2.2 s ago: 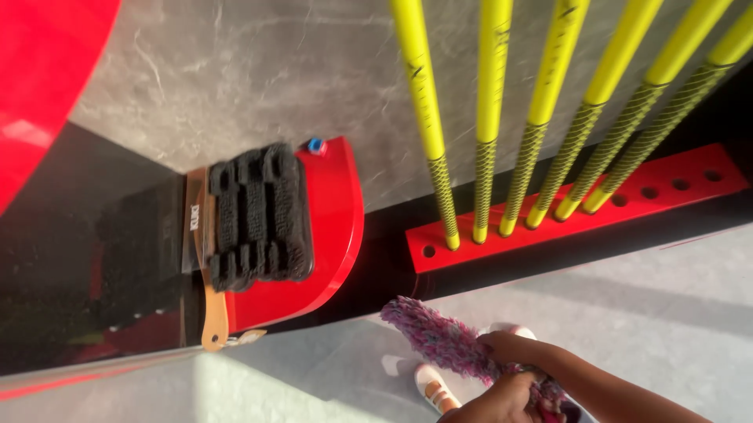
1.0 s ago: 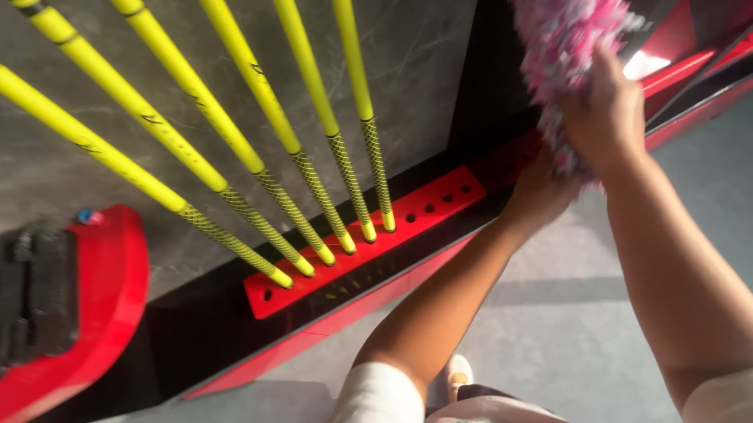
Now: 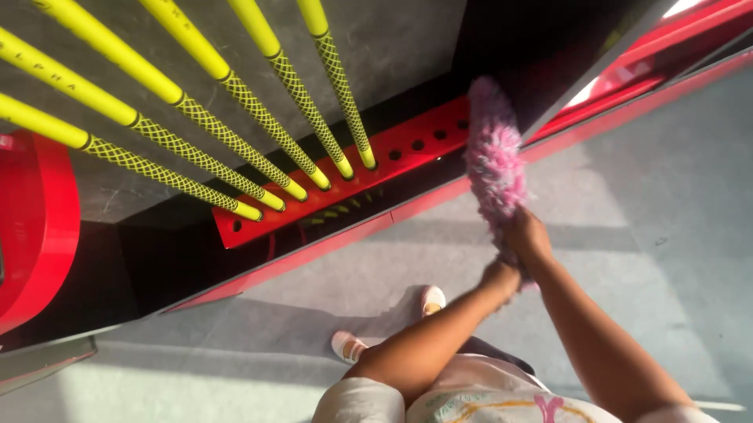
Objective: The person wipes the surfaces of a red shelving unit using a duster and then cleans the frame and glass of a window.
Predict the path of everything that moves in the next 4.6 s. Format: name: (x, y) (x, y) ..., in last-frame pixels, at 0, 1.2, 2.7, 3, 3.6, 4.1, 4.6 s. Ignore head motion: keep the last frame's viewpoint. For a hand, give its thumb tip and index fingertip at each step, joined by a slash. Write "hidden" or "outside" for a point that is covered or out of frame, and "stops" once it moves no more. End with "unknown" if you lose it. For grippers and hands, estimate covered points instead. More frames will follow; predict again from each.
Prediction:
pink and grey fluffy duster: (499, 176) (489, 221) (428, 253) (437, 279) (388, 298) (331, 322) (267, 345)
left hand: (514, 254)/(518, 265) (512, 295)/(514, 293) (433, 317)/(421, 306) (444, 360)/(431, 346) (392, 380)/(380, 365) (341, 399)/(335, 389) (322, 402)/(321, 395)
right hand: (502, 230)/(508, 220) (493, 263)/(496, 256) (428, 283)/(430, 278) (433, 318)/(434, 315) (389, 338)/(392, 334) (341, 360)/(342, 353) (296, 381)/(296, 365)

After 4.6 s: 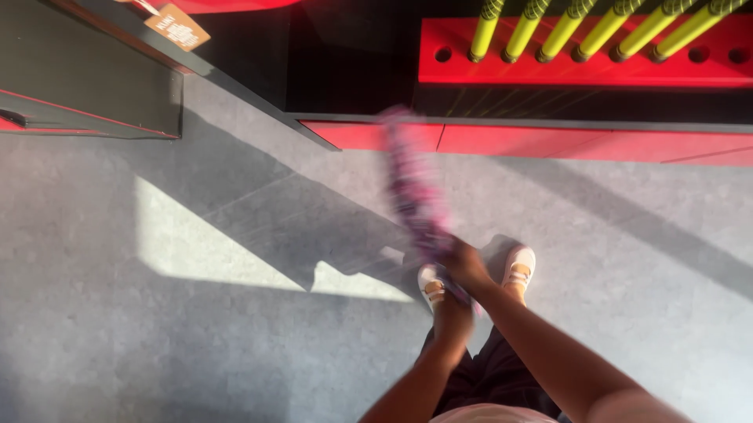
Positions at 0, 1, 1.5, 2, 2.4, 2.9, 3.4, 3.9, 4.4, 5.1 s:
pink and grey fluffy duster: (421, 206) (361, 210) (351, 136) (344, 104) (417, 137) (355, 205) (495, 221) (539, 211) (642, 189) outside
left hand: (467, 291)/(460, 283) (436, 249)/(430, 242) (430, 186)/(428, 180) (403, 149)/(409, 154) (464, 234)/(456, 227) (437, 248)/(437, 245) (493, 303)/(489, 293) (546, 283)/(546, 279) (650, 292)/(641, 279) (720, 312)/(706, 285)
right hand: (443, 257)/(444, 240) (410, 240)/(399, 221) (410, 176)/(400, 156) (389, 144)/(380, 132) (440, 212)/(434, 203) (414, 239)/(402, 218) (487, 270)/(488, 258) (543, 257)/(543, 243) (647, 261)/(648, 248) outside

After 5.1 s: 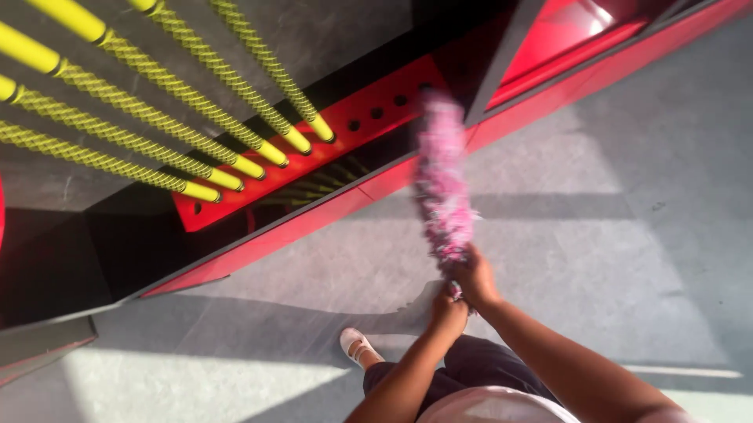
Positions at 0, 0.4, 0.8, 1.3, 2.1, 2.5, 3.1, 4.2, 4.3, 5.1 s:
pink and grey fluffy duster: (445, 197) (519, 242) (537, 205) (559, 131) (658, 112) (591, 158) (654, 124) (544, 98) (552, 119) (550, 98)
left hand: (463, 291)/(453, 272) (494, 305)/(495, 305) (516, 305)/(517, 293) (581, 211)/(576, 210) (634, 204)/(630, 204) (662, 223)/(656, 224) (681, 203)/(675, 206) (597, 152)/(602, 153) (619, 176)/(628, 178) (602, 175)/(589, 169)
right hand: (454, 264)/(453, 247) (499, 275)/(501, 261) (522, 270)/(529, 245) (566, 188)/(568, 174) (636, 169)/(633, 155) (625, 195)/(617, 185) (637, 181)/(628, 176) (572, 131)/(559, 124) (589, 155)/(574, 149) (595, 138)/(578, 121)

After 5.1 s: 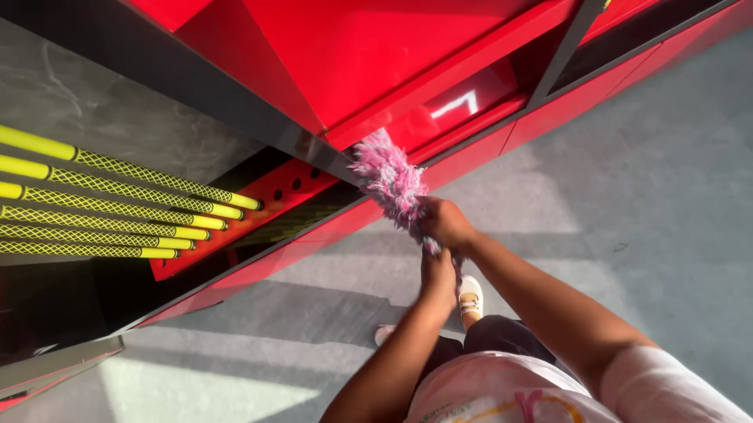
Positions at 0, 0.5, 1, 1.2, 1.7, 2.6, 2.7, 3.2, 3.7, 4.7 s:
pink and grey fluffy duster: (398, 188) (420, 209) (437, 193) (494, 190) (489, 140) (422, 152) (457, 132) (492, 138) (503, 170) (447, 236)
left hand: (451, 253)/(449, 244) (478, 283)/(474, 281) (476, 261)/(475, 263) (482, 273)/(484, 270) (478, 206)/(480, 212) (441, 205)/(438, 197) (449, 191)/(449, 190) (488, 212)/(490, 216) (525, 248)/(526, 248) (515, 273)/(514, 273)
right hand: (425, 228)/(416, 211) (452, 250)/(447, 237) (457, 233)/(457, 223) (482, 236)/(485, 217) (483, 174)/(483, 163) (432, 179)/(434, 162) (450, 162)/(453, 148) (487, 180)/(490, 167) (509, 219)/(508, 208) (477, 250)/(462, 240)

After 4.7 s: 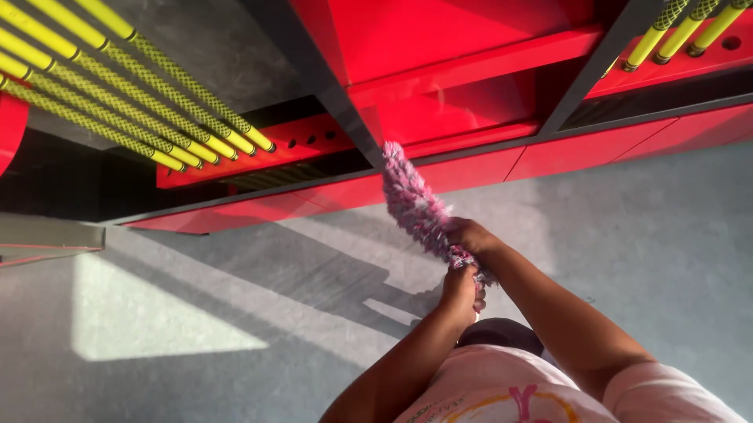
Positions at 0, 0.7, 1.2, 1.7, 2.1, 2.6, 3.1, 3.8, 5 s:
pink and grey fluffy duster: (426, 216) (427, 116) (514, 81) (539, 63) (511, 21) (451, 3) (379, 96) (352, 96) (564, 92)
left hand: (474, 265)/(473, 266) (502, 238)/(499, 235) (586, 225)/(584, 221) (557, 191)/(554, 191) (538, 143)/(536, 136) (507, 83)/(502, 90) (466, 193)/(465, 190) (430, 195)/(426, 194) (558, 239)/(556, 244)
right hand: (448, 237)/(438, 225) (461, 206)/(453, 167) (548, 181)/(543, 144) (539, 138)/(538, 112) (513, 88)/(509, 54) (460, 42)/(462, 18) (420, 167)/(408, 132) (381, 164)/(374, 138) (543, 190)/(542, 169)

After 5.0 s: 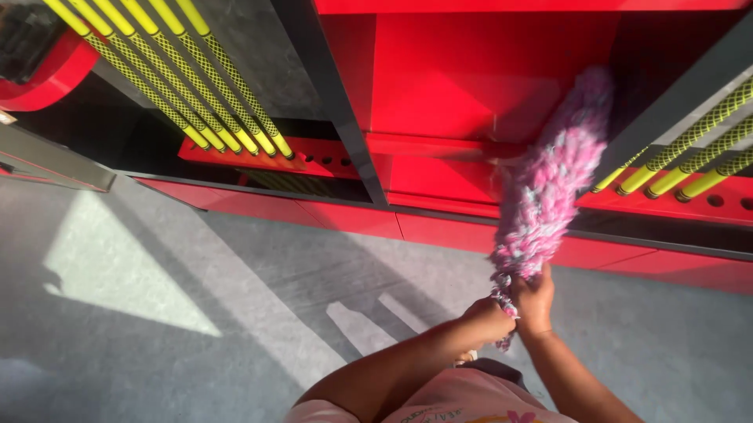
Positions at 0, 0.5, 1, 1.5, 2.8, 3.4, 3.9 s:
pink and grey fluffy duster: (547, 194) (474, 205) (612, 183) (529, 151) (518, 128) (537, 160) (648, 96)
left hand: (509, 320)/(507, 324) (528, 325)/(528, 323) (676, 235)/(673, 231) (641, 164)/(638, 161) (670, 208)/(676, 202) (624, 264)/(630, 268) (638, 276)/(632, 283)
right hand: (505, 272)/(510, 253) (496, 274)/(498, 247) (670, 216)/(646, 180) (571, 152)/(549, 141) (568, 170)/(558, 147) (568, 230)/(560, 217) (615, 221)/(624, 184)

